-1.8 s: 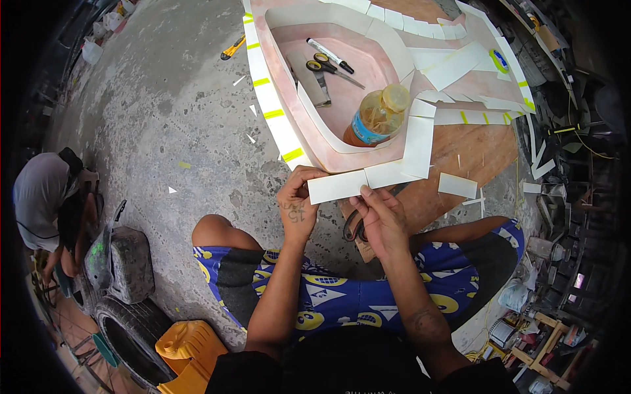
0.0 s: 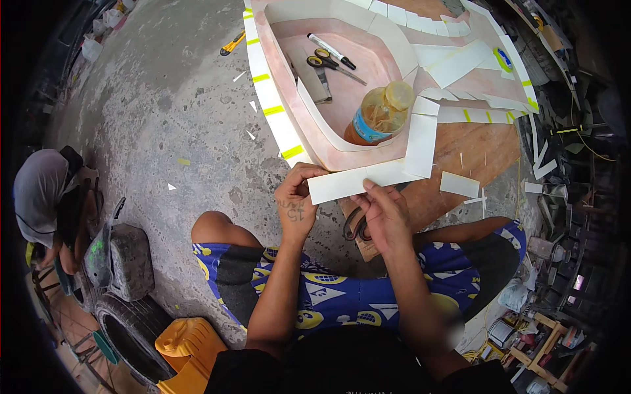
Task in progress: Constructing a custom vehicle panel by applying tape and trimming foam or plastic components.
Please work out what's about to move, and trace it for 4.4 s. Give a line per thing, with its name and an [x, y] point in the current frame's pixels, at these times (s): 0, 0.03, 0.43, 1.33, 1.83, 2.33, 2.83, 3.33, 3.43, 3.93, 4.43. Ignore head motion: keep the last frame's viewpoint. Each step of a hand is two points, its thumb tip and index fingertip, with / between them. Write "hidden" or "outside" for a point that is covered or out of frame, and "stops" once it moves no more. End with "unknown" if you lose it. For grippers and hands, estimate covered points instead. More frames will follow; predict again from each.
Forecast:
left hand: [328, 183]/[324, 174] [329, 183]/[325, 174] [327, 183]/[323, 174] [327, 182]/[324, 172] [327, 182]/[325, 172] [329, 180]/[327, 171] [327, 177]/[317, 176] [326, 177]/[317, 174] [328, 176]/[319, 173] [336, 180]/[311, 165] [350, 174]/[293, 141]
right hand: [369, 183]/[364, 175] [370, 182]/[364, 174] [368, 169]/[365, 162] [364, 166]/[372, 156] [367, 166]/[372, 155] [368, 166]/[374, 155] [369, 166]/[373, 156] [365, 165]/[373, 153] [365, 165]/[373, 153] [378, 167]/[370, 163] [380, 174]/[376, 172]

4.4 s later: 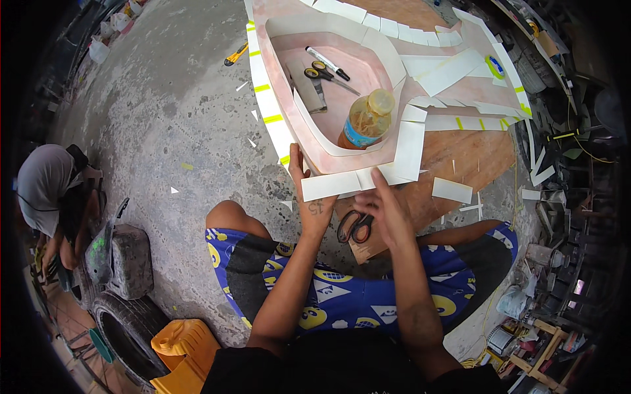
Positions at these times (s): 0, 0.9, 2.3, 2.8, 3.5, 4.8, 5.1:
left hand: [344, 178]/[292, 146] [352, 178]/[295, 146] [351, 179]/[299, 148] [352, 183]/[301, 151] [361, 183]/[324, 158] [353, 170]/[298, 145] [353, 172]/[298, 147]
right hand: [372, 177]/[370, 177] [372, 188]/[359, 167] [375, 191]/[365, 170] [373, 189]/[360, 170] [381, 180]/[367, 160] [377, 173]/[362, 158] [370, 180]/[358, 164]

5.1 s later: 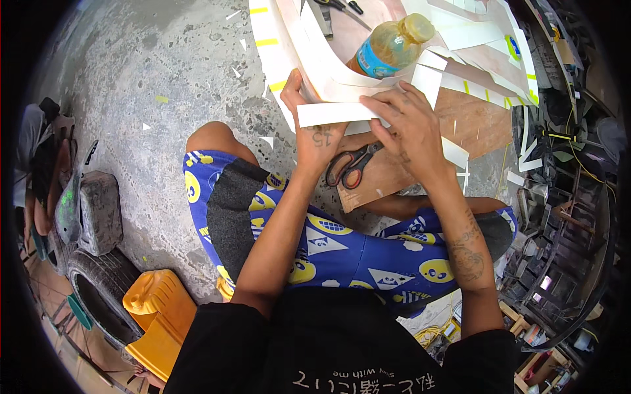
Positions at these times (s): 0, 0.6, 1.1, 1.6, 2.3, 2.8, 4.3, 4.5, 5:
left hand: [355, 109]/[296, 74] [353, 111]/[297, 75] [348, 108]/[299, 73] [338, 105]/[302, 74] [331, 106]/[302, 75] [332, 110]/[301, 77] [329, 112]/[300, 74] [335, 118]/[300, 74] [315, 131]/[292, 99]

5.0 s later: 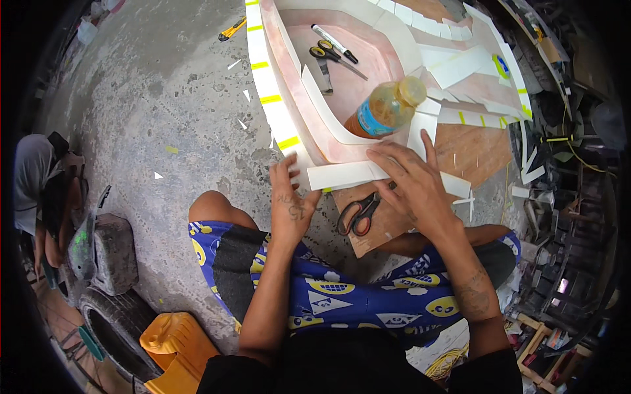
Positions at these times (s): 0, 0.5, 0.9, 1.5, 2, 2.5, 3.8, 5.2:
white rectangular card strip: [339, 175] [339, 175] [339, 175] [332, 174] [329, 177] [329, 177] [327, 179] [330, 173]
large scissors with black and orange handles: [368, 206] [369, 191] [334, 245] [318, 281] [332, 257] [339, 255] [345, 259] [288, 310]
left hand: [321, 185]/[296, 156] [358, 219]/[355, 211] [330, 258]/[317, 251] [313, 325]/[313, 312] [326, 289]/[320, 297] [328, 278]/[318, 294] [337, 285]/[323, 308] [301, 208]/[274, 177]
right hand: [381, 183]/[373, 158] [372, 206]/[359, 200] [371, 182]/[353, 182] [347, 159]/[335, 165] [338, 162]/[334, 153] [336, 159]/[327, 156] [332, 160]/[328, 153] [360, 203]/[364, 185]

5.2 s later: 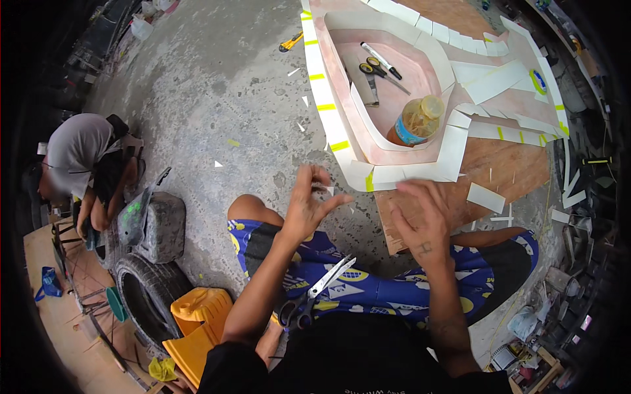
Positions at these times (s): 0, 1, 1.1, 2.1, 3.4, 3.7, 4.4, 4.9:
left hand: [347, 201]/[328, 173] [378, 176]/[349, 123] [378, 176]/[349, 124] [377, 175]/[346, 124] [399, 178]/[346, 132] stops
right hand: [396, 202]/[402, 187] [392, 191]/[385, 164] [392, 191]/[385, 164] [407, 193]/[399, 168] [413, 185]/[405, 161] [412, 185]/[408, 165] [414, 187]/[405, 168] [415, 186]/[408, 163]

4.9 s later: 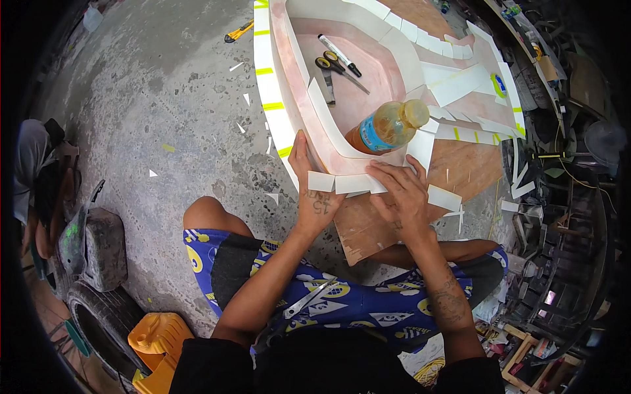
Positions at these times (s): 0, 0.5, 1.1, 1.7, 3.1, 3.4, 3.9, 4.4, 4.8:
left hand: [355, 181]/[299, 135] [360, 180]/[299, 134] [350, 171]/[300, 135] [357, 171]/[299, 132] [342, 174]/[302, 129] [336, 177]/[303, 129] [329, 180]/[302, 130] [324, 184]/[299, 130] [330, 180]/[303, 130]
right hand: [375, 194]/[368, 170] [373, 194]/[367, 170] [370, 199]/[365, 176] [378, 194]/[366, 172] [382, 189]/[370, 167] [364, 192]/[354, 167] [364, 192]/[347, 169] [357, 194]/[348, 169] [358, 194]/[345, 169]

